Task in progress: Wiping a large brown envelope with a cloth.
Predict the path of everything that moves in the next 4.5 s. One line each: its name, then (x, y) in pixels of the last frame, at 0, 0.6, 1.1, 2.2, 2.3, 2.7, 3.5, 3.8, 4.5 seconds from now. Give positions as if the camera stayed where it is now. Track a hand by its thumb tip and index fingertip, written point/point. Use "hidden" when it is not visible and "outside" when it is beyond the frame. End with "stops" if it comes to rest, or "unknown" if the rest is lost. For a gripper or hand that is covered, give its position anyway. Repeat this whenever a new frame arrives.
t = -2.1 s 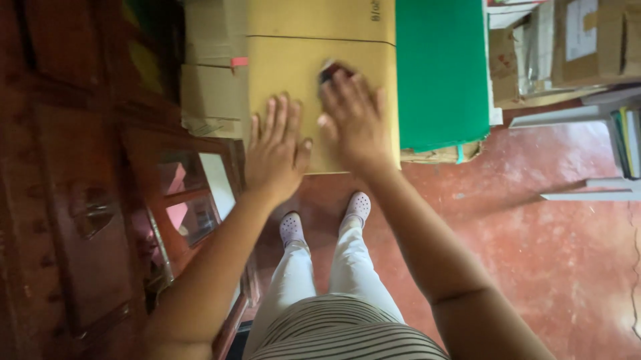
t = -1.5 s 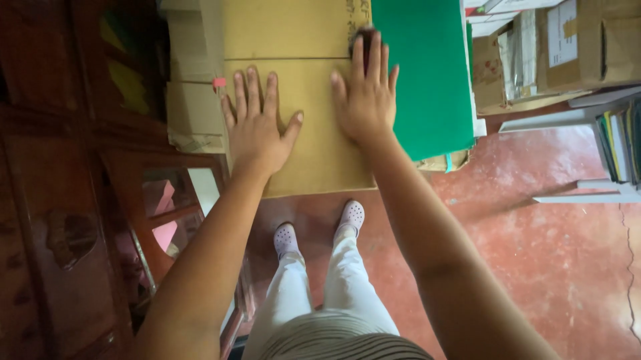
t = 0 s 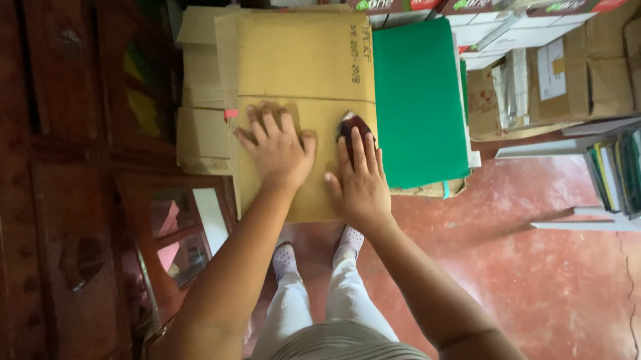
dark plaid cloth: (354, 128) (355, 65) (303, 111) (390, 130) (381, 100) (401, 106) (391, 165) (396, 168) (405, 169)
large brown envelope with handwritten label: (306, 110) (306, 111) (323, 108) (358, 98) (350, 98) (345, 95) (331, 102) (332, 105) (347, 103)
left hand: (308, 138)/(285, 111) (306, 137)/(283, 111) (294, 126)/(288, 111) (375, 138)/(368, 111) (378, 135)/(361, 110) (386, 137)/(356, 107) (400, 157)/(357, 116) (404, 158)/(356, 116) (407, 159)/(368, 110)
right hand: (325, 177)/(340, 138) (331, 102)/(345, 73) (312, 156)/(312, 140) (384, 167)/(379, 140) (377, 136)/(374, 108) (386, 134)/(396, 103) (369, 126)/(381, 118) (371, 126)/(377, 128) (380, 114)/(380, 123)

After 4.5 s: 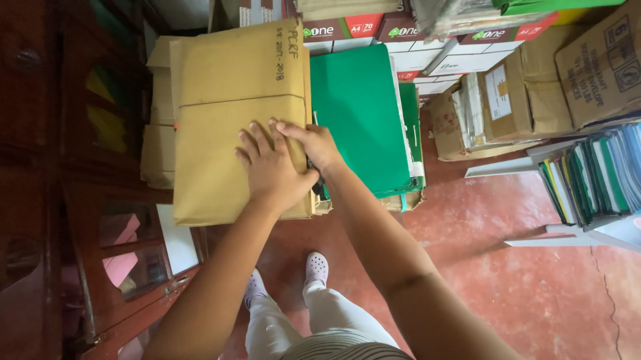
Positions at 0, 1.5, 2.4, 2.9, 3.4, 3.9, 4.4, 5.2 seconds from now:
dark plaid cloth: (317, 182) (276, 115) (246, 135) (225, 121) (285, 140) (287, 150) (273, 164) (275, 161)
large brown envelope with handwritten label: (241, 120) (227, 106) (241, 122) (240, 122) (262, 126) (275, 125) (275, 125) (260, 138)
left hand: (317, 171)/(272, 126) (200, 120)/(177, 60) (220, 150)/(212, 111) (210, 139)/(201, 109) (233, 140)/(226, 113) (291, 142)/(284, 139) (229, 151)/(226, 146) (234, 139)/(223, 132)
right hand: (276, 128)/(288, 137) (276, 123)/(281, 97) (246, 168)/(244, 129) (218, 139)/(223, 104) (284, 127)/(287, 111) (291, 136)/(297, 126) (278, 151)/(284, 129) (241, 133)/(258, 117)

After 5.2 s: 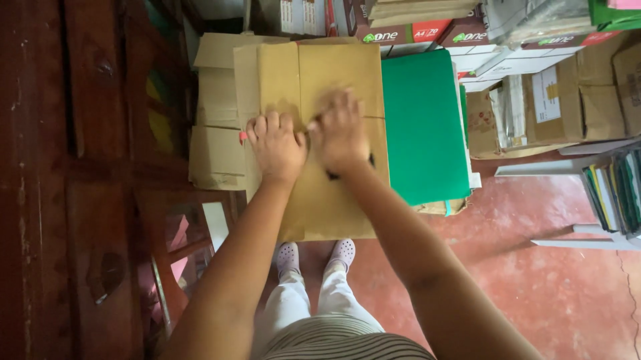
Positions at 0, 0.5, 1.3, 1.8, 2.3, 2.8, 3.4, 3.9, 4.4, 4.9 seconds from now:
dark plaid cloth: (339, 160) (337, 126) (340, 172) (302, 199) (330, 166) (329, 135) (350, 90) (323, 80) (356, 74) (387, 93)
large brown envelope with handwritten label: (322, 133) (318, 133) (328, 124) (342, 124) (346, 126) (321, 140) (321, 144) (333, 136) (331, 132) (344, 119)
left hand: (298, 134)/(288, 125) (292, 120)/(282, 91) (305, 116)/(297, 88) (290, 117)/(278, 92) (321, 109)/(308, 92) (320, 96)/(304, 78) (314, 86)/(303, 73) (321, 84)/(297, 57) (325, 71)/(305, 53) (345, 101)/(330, 82)
right hand: (307, 128)/(324, 110) (322, 84)/(332, 78) (340, 179)/(350, 139) (289, 198)/(287, 187) (314, 147)/(311, 120) (311, 107)/(305, 91) (335, 47)/(340, 45) (294, 48)/(300, 62) (344, 41)/(353, 37) (385, 106)/(404, 89)

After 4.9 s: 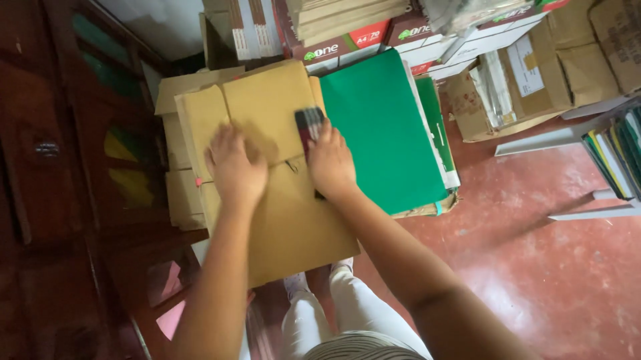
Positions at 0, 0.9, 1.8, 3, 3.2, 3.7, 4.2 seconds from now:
dark plaid cloth: (311, 130) (279, 231) (281, 263) (283, 225) (308, 213) (308, 232) (313, 235)
large brown envelope with handwritten label: (270, 168) (250, 169) (286, 191) (263, 189) (262, 190) (268, 197) (270, 197)
left hand: (260, 153)/(242, 136) (258, 185)/(259, 171) (267, 266)/(266, 239) (267, 224)/(241, 198) (277, 225)/(256, 197) (277, 238)/(268, 206) (279, 236)/(271, 209)
right hand: (312, 144)/(329, 122) (280, 246)/(276, 222) (294, 291)/(276, 266) (296, 245)/(294, 227) (315, 224)/(319, 204) (310, 242)/(316, 200) (318, 240)/(325, 201)

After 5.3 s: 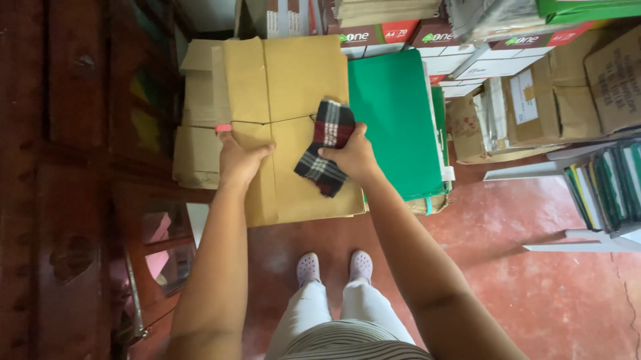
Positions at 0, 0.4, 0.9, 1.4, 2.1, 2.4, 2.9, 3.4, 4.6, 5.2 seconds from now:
dark plaid cloth: (327, 146) (378, 129) (474, 116) (545, 79) (594, 32) (624, 8) outside outside (511, 93) (462, 117)
large brown envelope with handwritten label: (292, 125) (356, 120) (496, 92) (585, 32) outside outside outside outside outside outside
left hand: (273, 148)/(239, 136) (328, 143)/(276, 128) (416, 125)/(384, 98) (478, 83)/(456, 46) (536, 35)/outside (563, 13)/outside outside (521, 2)/outside (467, 106)/(469, 71) (436, 142)/(437, 97)
right hand: (321, 153)/(353, 130) (372, 131)/(396, 80) (468, 117)/(479, 76) (544, 75)/(559, 38) (592, 31)/outside (629, 6)/outside outside outside (504, 102)/(521, 85) (457, 133)/(468, 95)

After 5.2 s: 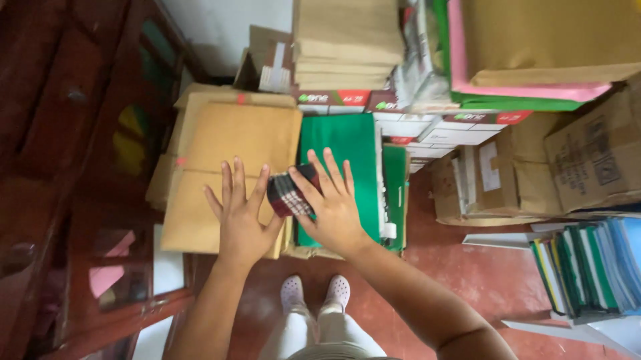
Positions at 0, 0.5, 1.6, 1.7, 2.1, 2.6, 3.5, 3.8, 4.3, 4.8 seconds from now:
dark plaid cloth: (292, 192) (188, 218) (142, 178) (102, 192) (182, 183) (149, 222) (195, 146) (180, 130) (159, 110) (221, 159)
plain orange-brown envelope: (235, 175) (235, 175) (178, 161) (180, 162) (182, 166) (179, 167) (183, 169) (190, 172) (192, 177) (189, 182)
left hand: (282, 213)/(269, 168) (181, 231)/(150, 177) (102, 194)/(76, 156) (95, 189)/(87, 156) (119, 173)/(87, 144) (108, 171)/(89, 144) (110, 169)/(97, 144) (122, 169)/(105, 143) (141, 178)/(126, 146) (143, 177)/(134, 150)
right hand: (295, 207)/(289, 170) (200, 244)/(179, 195) (124, 180)/(155, 145) (101, 202)/(111, 166) (172, 181)/(196, 147) (149, 222)/(152, 186) (168, 159)/(198, 132) (164, 151)/(169, 119) (142, 132)/(151, 100) (200, 175)/(220, 144)

